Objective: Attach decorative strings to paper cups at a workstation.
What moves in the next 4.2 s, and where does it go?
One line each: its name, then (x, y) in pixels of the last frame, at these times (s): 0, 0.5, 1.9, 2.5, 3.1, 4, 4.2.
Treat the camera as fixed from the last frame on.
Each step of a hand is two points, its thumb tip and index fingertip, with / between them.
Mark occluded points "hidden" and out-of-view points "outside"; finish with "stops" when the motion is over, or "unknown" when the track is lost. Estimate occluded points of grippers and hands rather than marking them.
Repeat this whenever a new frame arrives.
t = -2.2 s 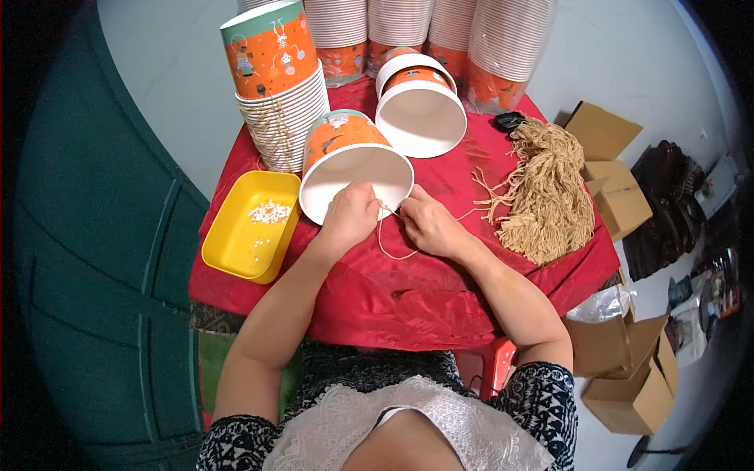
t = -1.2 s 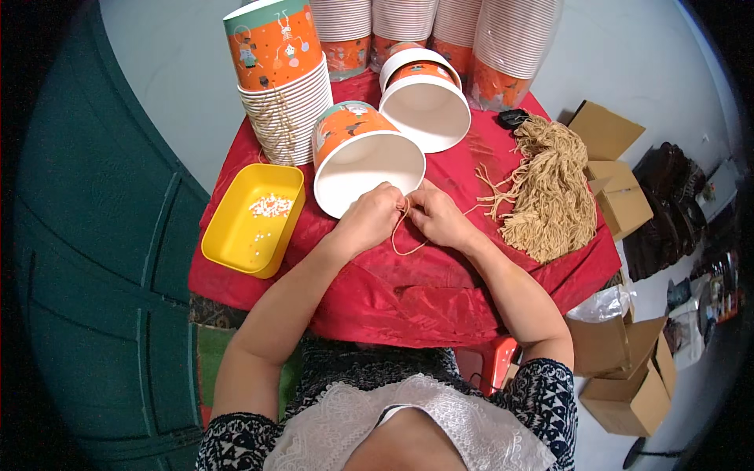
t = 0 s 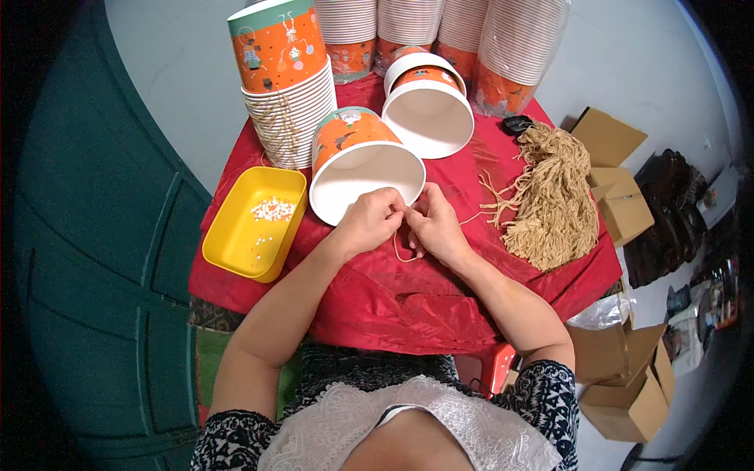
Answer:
left hand: (398, 214)/(396, 212) (394, 203)/(391, 209) (392, 210)/(391, 211) (389, 212)/(390, 215) (387, 208)/(386, 210) stops
right hand: (409, 210)/(413, 195) (409, 210)/(414, 200) (404, 205)/(409, 201) (403, 216)/(406, 213) (401, 211)/(401, 212) (407, 211)/(407, 211) (413, 218)/(407, 213)

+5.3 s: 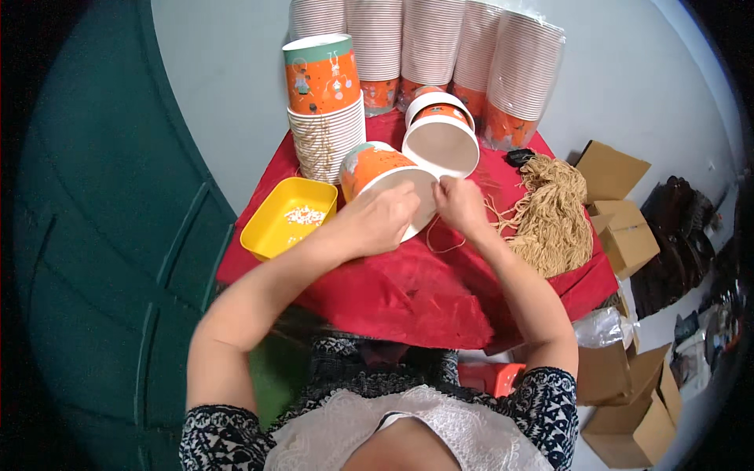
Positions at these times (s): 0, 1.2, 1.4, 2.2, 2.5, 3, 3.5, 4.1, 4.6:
orange printed paper cup: (385, 183) (410, 196) (407, 196) (411, 205) (406, 209) (416, 178) (413, 195) (399, 201) (388, 199)
tan twine string: (443, 250) (466, 240) (466, 240) (452, 222) (456, 226) (477, 190) (425, 132) (409, 156) (394, 162)
left hand: (404, 215)/(406, 212) (239, 153)/(231, 150) (213, 167)/(205, 162) (365, 235)/(399, 216) (350, 225)/(350, 217) (360, 206)/(363, 204) (372, 212)/(370, 204) (359, 222)/(357, 211) (429, 298)/(483, 275)
right hand: (433, 185)/(440, 193) (456, 167)/(463, 171) (453, 167)/(460, 171) (420, 163)/(421, 160) (404, 169)/(411, 160) (457, 135)/(460, 137) (453, 131)/(454, 132) (437, 155)/(439, 148) (426, 161)/(429, 158)

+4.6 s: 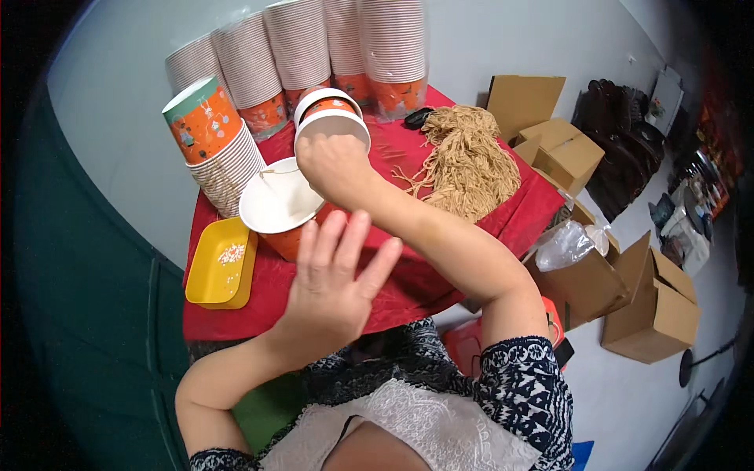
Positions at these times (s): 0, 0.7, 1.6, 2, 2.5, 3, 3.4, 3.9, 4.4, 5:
tan twine string: (284, 172) (282, 177) (291, 184) (304, 190) (301, 234) (282, 241) (297, 267) (349, 211) (346, 235) (340, 222)
left hand: (354, 284)/(389, 243) (398, 291)/(422, 240) (370, 271)/(386, 224) (296, 243)/(298, 221) (293, 163)/(286, 157) (311, 151)/(303, 143) (276, 144)/(271, 140) (333, 249)/(327, 220) (315, 281)/(322, 284) (308, 274)/(302, 280)
right hand: (312, 159)/(315, 155) (305, 165)/(309, 163) (312, 171)/(314, 167) (317, 197)/(309, 189) (324, 265)/(304, 237) (297, 269)/(251, 243) (298, 237)/(277, 216) (361, 206)/(343, 192) (369, 201)/(357, 193) (320, 269)/(317, 260)

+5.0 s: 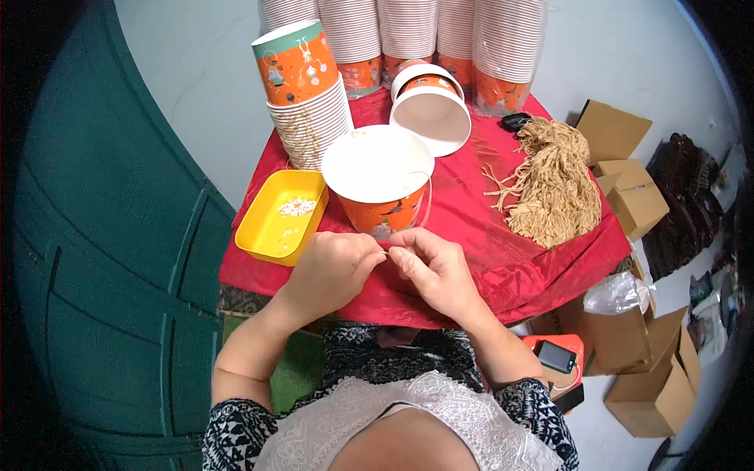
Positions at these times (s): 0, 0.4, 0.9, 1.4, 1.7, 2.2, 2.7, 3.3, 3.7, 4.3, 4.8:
orange printed paper cup: (378, 180) (378, 180) (378, 180) (378, 180) (378, 180) (377, 180) (375, 179) (382, 158) (383, 173) (376, 177) (376, 178)
tan twine string: (428, 210) (427, 192) (431, 193) (430, 185) (431, 186) (430, 180) (415, 199) (396, 159) (393, 187) (382, 195) (379, 197)
left hand: (379, 255)/(370, 259) (367, 231)/(362, 232) (350, 211)/(348, 215) (350, 198)/(348, 201) (372, 172)/(374, 171) (397, 201)/(405, 203) (407, 211)/(399, 216) (399, 211)/(398, 208) (399, 216)/(396, 215) (404, 212)/(405, 218) (403, 213)/(406, 219)
right hand: (394, 252)/(392, 242) (428, 215)/(428, 220) (421, 213)/(430, 219) (416, 208)/(425, 213) (414, 207)/(422, 210) (410, 205)/(418, 206) (427, 219)/(433, 203) (420, 209)/(422, 206) (420, 216)/(422, 212) (426, 221)/(421, 211) (428, 223)/(423, 215)

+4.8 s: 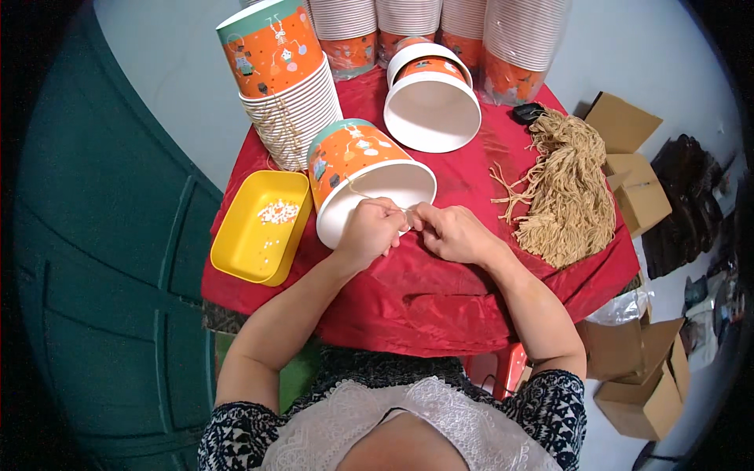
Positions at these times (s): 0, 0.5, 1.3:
tan twine string: (372, 200) (386, 214) (380, 220)
right hand: (428, 232)/(423, 223) (439, 227)/(431, 222) (425, 223)/(420, 207)

